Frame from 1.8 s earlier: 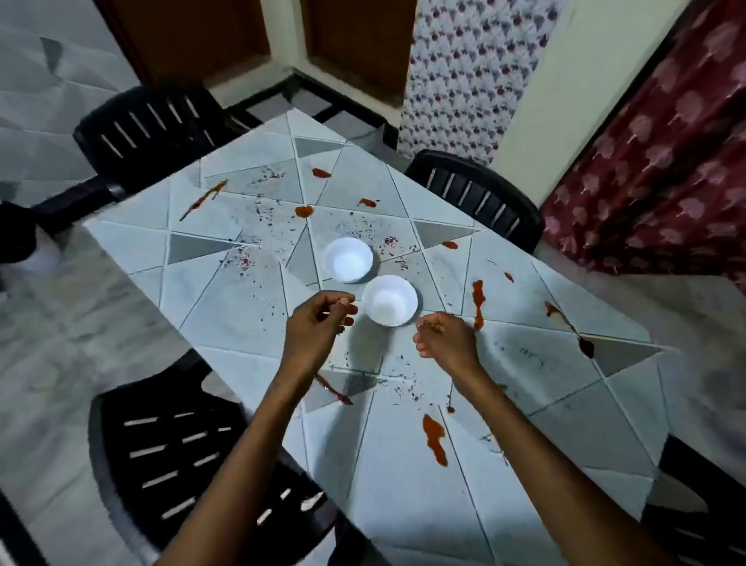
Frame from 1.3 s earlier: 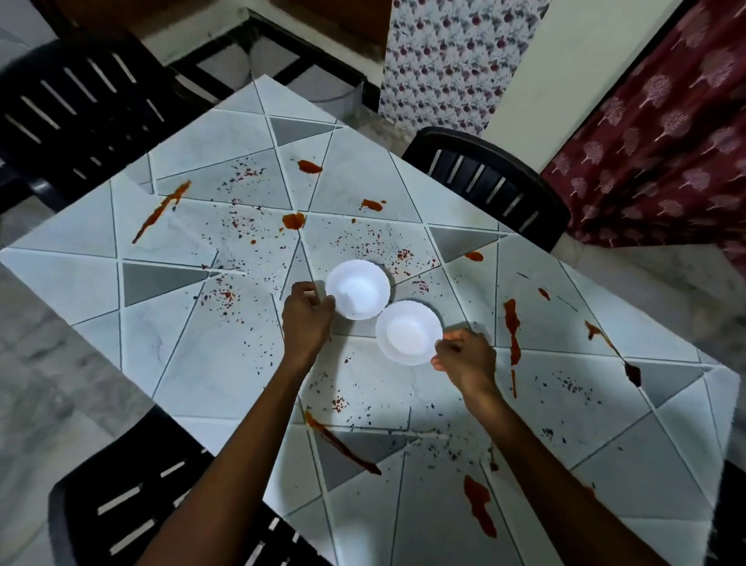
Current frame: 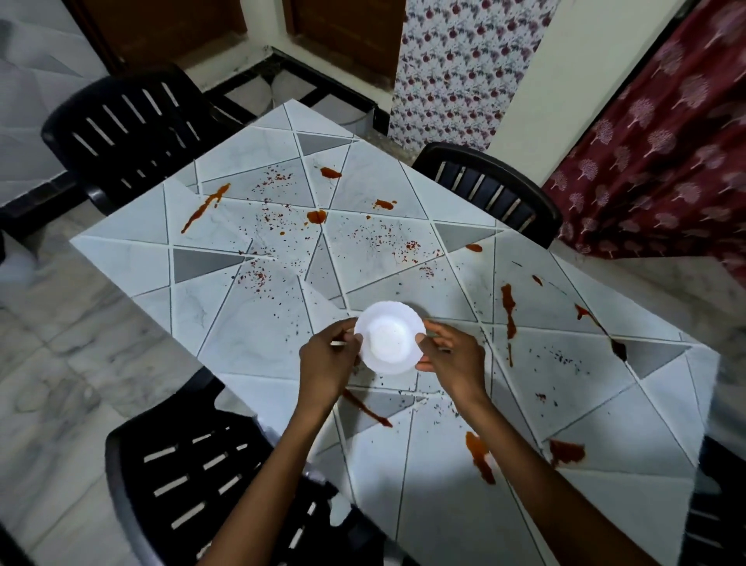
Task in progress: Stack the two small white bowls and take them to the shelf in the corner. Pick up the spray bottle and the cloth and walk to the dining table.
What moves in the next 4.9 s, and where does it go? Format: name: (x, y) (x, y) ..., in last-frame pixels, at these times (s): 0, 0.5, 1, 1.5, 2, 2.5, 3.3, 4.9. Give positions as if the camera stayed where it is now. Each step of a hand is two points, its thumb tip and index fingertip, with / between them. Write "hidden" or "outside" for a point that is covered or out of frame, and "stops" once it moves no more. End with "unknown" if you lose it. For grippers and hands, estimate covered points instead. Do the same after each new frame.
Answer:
small white bowl: (389, 338) outside outside outside outside outside outside outside
small white bowl: (389, 337) outside outside outside outside outside outside outside
left hand: (358, 338)/(362, 324) outside/(354, 532) outside outside outside outside outside outside
right hand: (418, 339)/(422, 324) (441, 528)/(440, 497) outside outside outside outside outside outside

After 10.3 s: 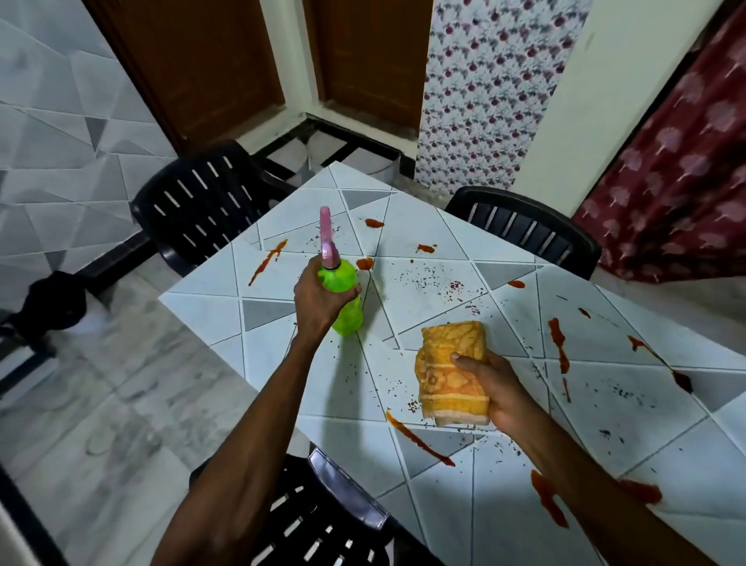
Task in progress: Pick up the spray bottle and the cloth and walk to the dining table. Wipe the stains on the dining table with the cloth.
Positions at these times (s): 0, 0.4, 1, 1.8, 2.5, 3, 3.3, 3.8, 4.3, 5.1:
yellow-orange cloth: (452, 372) (483, 389) (733, 520) outside (585, 356) (634, 381) (547, 338) (528, 331) (483, 295) (483, 262)
left hand: (360, 290)/(336, 262) (369, 310)/(312, 285) (600, 429)/(610, 432) (598, 375)/(559, 342) (542, 344)/(534, 326) (528, 336)/(524, 318) (495, 327)/(488, 310) (463, 316)/(454, 302) (427, 311)/(422, 306) (411, 327)/(405, 309)
right hand: (445, 358)/(450, 349) (481, 375)/(481, 365) (739, 504)/(730, 489) outside (585, 357)/(588, 346) (642, 375)/(650, 368) (547, 339)/(554, 324) (536, 321)/(536, 315) (484, 286)/(485, 281) (488, 254)/(488, 249)

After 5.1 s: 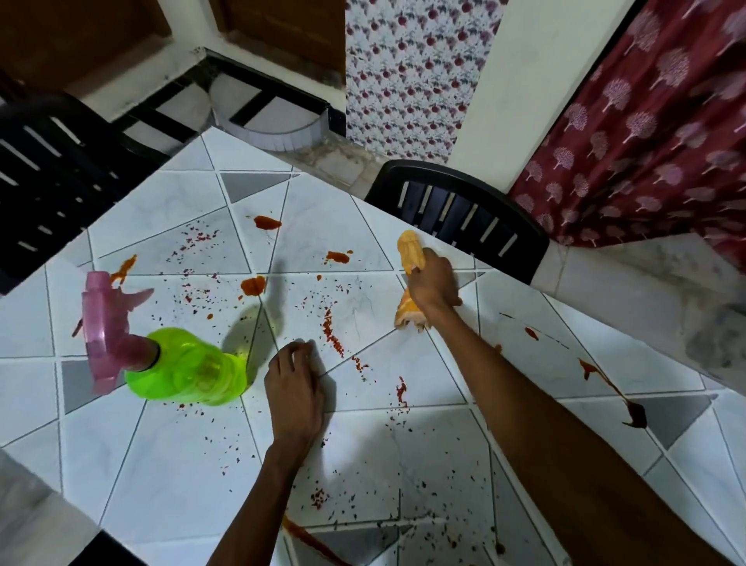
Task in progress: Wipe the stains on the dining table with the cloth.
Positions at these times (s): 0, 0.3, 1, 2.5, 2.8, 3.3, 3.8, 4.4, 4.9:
yellow-orange cloth: (410, 278) (334, 306) (511, 453) (390, 431) (480, 471) (360, 386) (491, 516) outside (351, 515)
left hand: (314, 385)/(309, 354) (307, 384)/(304, 350) (385, 436)/(372, 403) (355, 459)/(331, 420) (354, 459)/(333, 419) (321, 445)/(316, 418) (360, 478)/(343, 437) (391, 544)/(367, 475) (322, 511)/(346, 483)
right hand: (416, 269)/(417, 260) (332, 299)/(324, 281) (511, 431)/(508, 412) (389, 418)/(391, 397) (494, 458)/(499, 441) (359, 372)/(368, 360) (499, 501)/(499, 476) outside (354, 505)/(363, 476)

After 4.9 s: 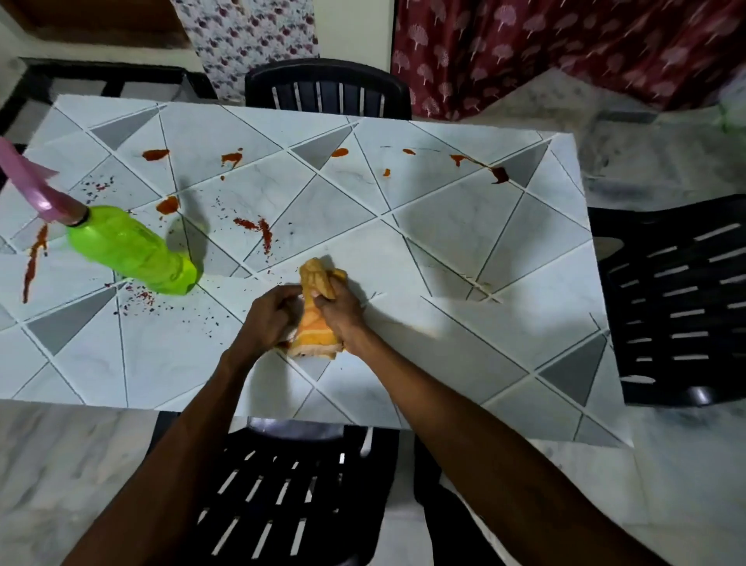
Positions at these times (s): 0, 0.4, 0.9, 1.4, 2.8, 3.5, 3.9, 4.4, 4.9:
green spray bottle with pink nozzle: (120, 245) (120, 245) (120, 245) (120, 245) (120, 245) (120, 245) (120, 240) (141, 237) (351, 279)
yellow-orange cloth: (316, 309) (428, 359) (408, 366) (372, 342) (275, 359) (208, 327) (204, 328) (243, 346) (379, 423)
left hand: (291, 310)/(305, 294) (329, 333)/(327, 310) (333, 343)/(342, 323) (290, 324)/(305, 313) (131, 338)/(137, 312) (103, 285)/(113, 273) (115, 279)/(110, 218) (139, 266)/(140, 209) (349, 316)/(355, 256)
right hand: (313, 298)/(315, 284) (436, 344)/(437, 334) (416, 352)/(432, 345) (380, 325)/(386, 317) (285, 346)/(297, 342) (217, 314)/(228, 305) (211, 316)/(230, 311) (249, 334)/(264, 328) (398, 415)/(390, 401)

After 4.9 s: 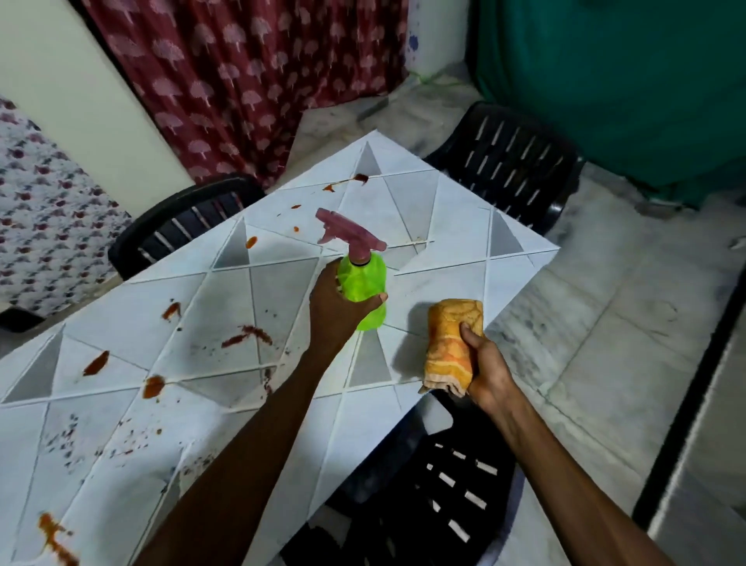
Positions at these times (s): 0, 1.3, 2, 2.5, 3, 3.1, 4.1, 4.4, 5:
green spray bottle with pink nozzle: (362, 280) (430, 252) stops
yellow-orange cloth: (451, 345) (386, 375) (220, 453) (298, 366) (287, 331) (257, 356) (260, 306) (204, 333) (197, 384)
left hand: (385, 295)/(352, 266) (264, 405)/(255, 390) (163, 473)/(165, 450) (186, 435)/(183, 416) (189, 436)/(183, 420) (185, 443)/(179, 423) (140, 417)/(116, 403) (134, 415)/(117, 403) (133, 418)/(115, 404)
right hand: (457, 327)/(444, 331) (383, 357)/(384, 351) (204, 440)/(210, 424) (293, 353)/(294, 345) (277, 326)/(281, 315) (244, 351)/(248, 339) (253, 297)/(262, 294) (192, 330)/(199, 318) (193, 371)/(191, 356)

